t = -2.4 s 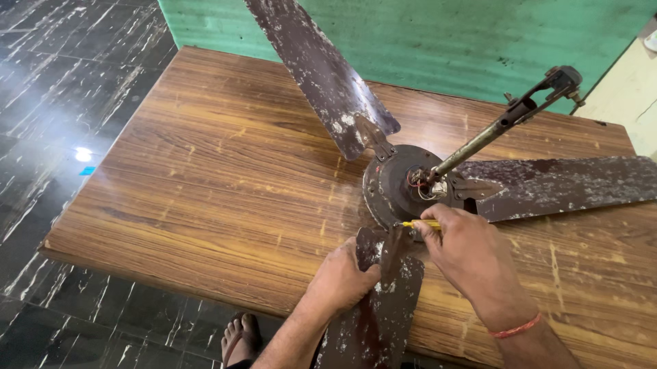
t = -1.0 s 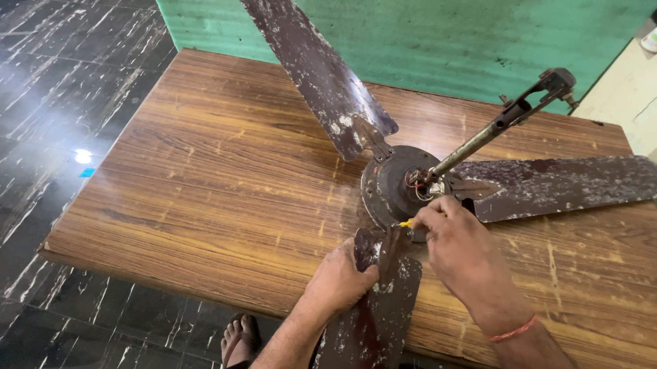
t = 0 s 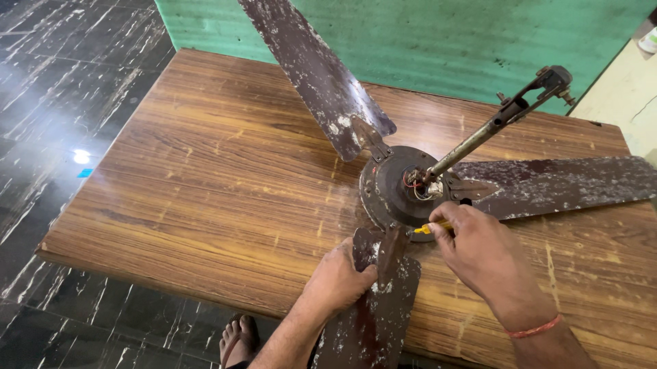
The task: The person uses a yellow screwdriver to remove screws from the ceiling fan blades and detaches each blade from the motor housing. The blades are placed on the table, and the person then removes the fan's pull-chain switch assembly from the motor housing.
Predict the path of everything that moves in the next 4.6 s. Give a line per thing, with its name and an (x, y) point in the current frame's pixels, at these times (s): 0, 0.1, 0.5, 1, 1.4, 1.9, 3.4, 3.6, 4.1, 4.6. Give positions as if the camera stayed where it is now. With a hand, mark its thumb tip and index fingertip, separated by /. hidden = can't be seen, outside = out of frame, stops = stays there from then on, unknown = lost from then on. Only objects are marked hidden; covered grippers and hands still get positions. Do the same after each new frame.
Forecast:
yellow screwdriver: (428, 229) (426, 229) (429, 228) (426, 229) (426, 229) (429, 231) (494, 273) stops
right hand: (433, 227)/(439, 223) (434, 229)/(438, 225) (436, 229)/(438, 222) (427, 220)/(437, 224) (428, 227)/(435, 223) (434, 224)/(441, 225) (406, 226)/(420, 230) (404, 228)/(419, 234) (407, 235)/(410, 229) (405, 232)/(416, 231)

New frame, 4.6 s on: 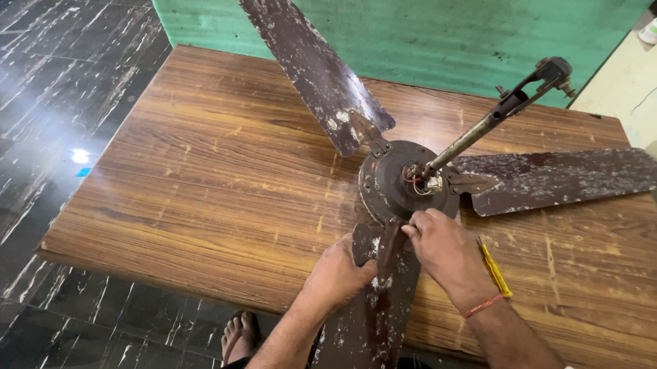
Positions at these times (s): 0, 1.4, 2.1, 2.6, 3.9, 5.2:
right hand: (405, 228)/(416, 227) (410, 230)/(408, 226) (518, 256)/(515, 248) (519, 260)/(517, 248) (389, 220)/(392, 216) (386, 221)/(392, 212)

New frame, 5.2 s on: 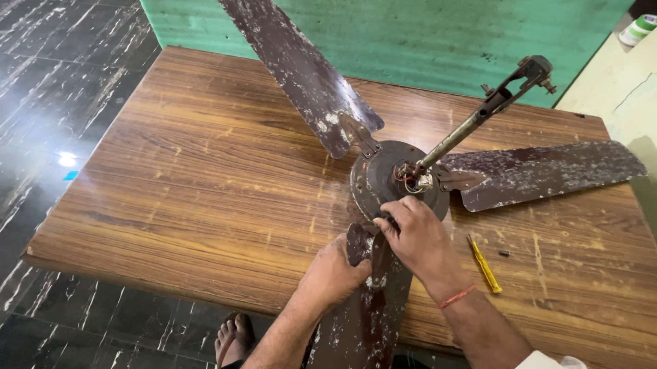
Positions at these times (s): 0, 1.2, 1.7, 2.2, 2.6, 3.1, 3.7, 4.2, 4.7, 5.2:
worn brown fan blade: (362, 312) (360, 311) (363, 313) (362, 317) (343, 311) (305, 282) (247, 229) (171, 194) (189, 198) (213, 203)
ceiling fan with motor and downrod: (399, 186) (399, 186) (397, 187) (394, 187) (395, 190) (393, 192) (392, 191) (395, 191) (403, 190) (414, 195)
left hand: (367, 263)/(356, 248) (368, 260)/(359, 242) (367, 259)/(361, 234) (367, 262)/(361, 241) (345, 245)/(353, 230) (215, 209)/(224, 199) (127, 241)/(129, 233) (91, 269)/(101, 246) (139, 262)/(149, 238) (186, 253)/(221, 238)
right hand: (377, 221)/(384, 212) (385, 219)/(384, 211) (478, 226)/(479, 214) (503, 242)/(505, 234) (495, 209)/(507, 192) (493, 209)/(496, 191) (494, 228)/(496, 206) (492, 227)/(495, 206) (490, 236)/(495, 212) (484, 265)/(491, 232)

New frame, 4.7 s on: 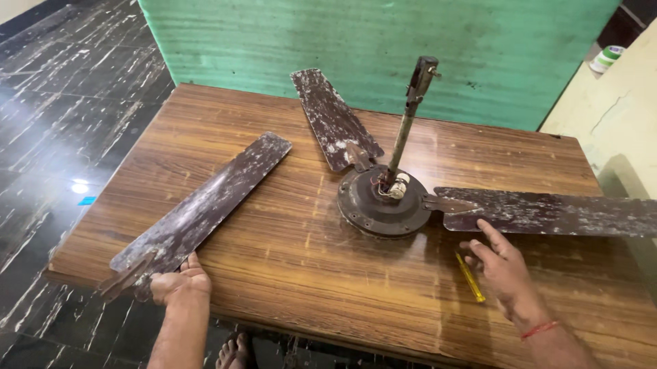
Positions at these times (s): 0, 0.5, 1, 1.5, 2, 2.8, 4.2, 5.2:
yellow screwdriver: (470, 277) (470, 277) (470, 277) (470, 277) (470, 277) (470, 277) (470, 277) (374, 221)
ceiling fan with motor and downrod: (385, 200) (393, 203) (397, 205) (398, 209) (397, 210) (399, 217) (387, 209) (370, 196)
left hand: (153, 274)/(163, 252) (196, 264)/(227, 251) (436, 266)/(455, 280) (443, 264)/(455, 267) (426, 269)/(438, 274) (369, 268)/(376, 279) (317, 229)/(311, 232) (326, 279)/(358, 298)
right hand: (472, 244)/(478, 222) (467, 270)/(474, 240) (452, 304)/(451, 267) (485, 356)/(473, 317) outside outside (382, 305)/(389, 304) (373, 224)/(374, 218)

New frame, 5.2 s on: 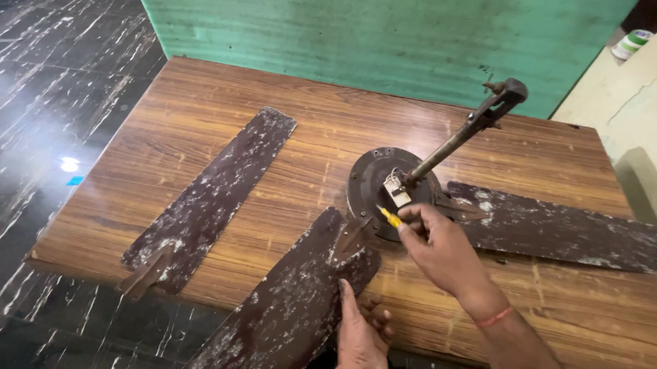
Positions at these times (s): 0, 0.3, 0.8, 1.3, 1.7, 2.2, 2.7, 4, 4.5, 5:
yellow screwdriver: (394, 219) (402, 217) (397, 220) (396, 221) (390, 224) (380, 229) (386, 225) (385, 224) (379, 226) (389, 223)
left hand: (340, 279)/(374, 300) (340, 284)/(375, 309) (337, 284)/(372, 313) (337, 283)/(372, 314) (337, 283)/(371, 313) (338, 287)/(372, 317) (338, 286)/(371, 315) (340, 287)/(373, 317) (351, 290)/(378, 316) (354, 289)/(379, 315)
right hand: (400, 226)/(399, 218) (386, 215)/(394, 210) (382, 213)/(398, 219) (382, 219)/(396, 225) (387, 218)/(405, 228) (383, 229)/(400, 227) (384, 226)/(396, 209) (381, 224)/(391, 208) (387, 229)/(386, 224) (391, 218)/(406, 218)

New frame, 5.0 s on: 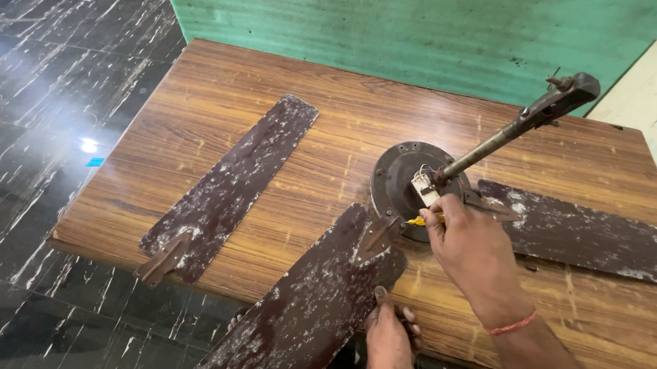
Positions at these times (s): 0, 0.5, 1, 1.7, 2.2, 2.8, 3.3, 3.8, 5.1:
yellow screwdriver: (423, 220) (418, 223) (415, 223) (424, 217) (418, 197) (411, 201) (406, 204) (408, 208) (410, 209)
right hand: (425, 215)/(441, 216) (418, 220)/(426, 211) (421, 225)/(421, 218) (421, 219)/(433, 203) (413, 200)/(426, 191) (397, 200)/(427, 206) (398, 207)/(412, 198) (403, 201)/(422, 208) (406, 201)/(422, 207)

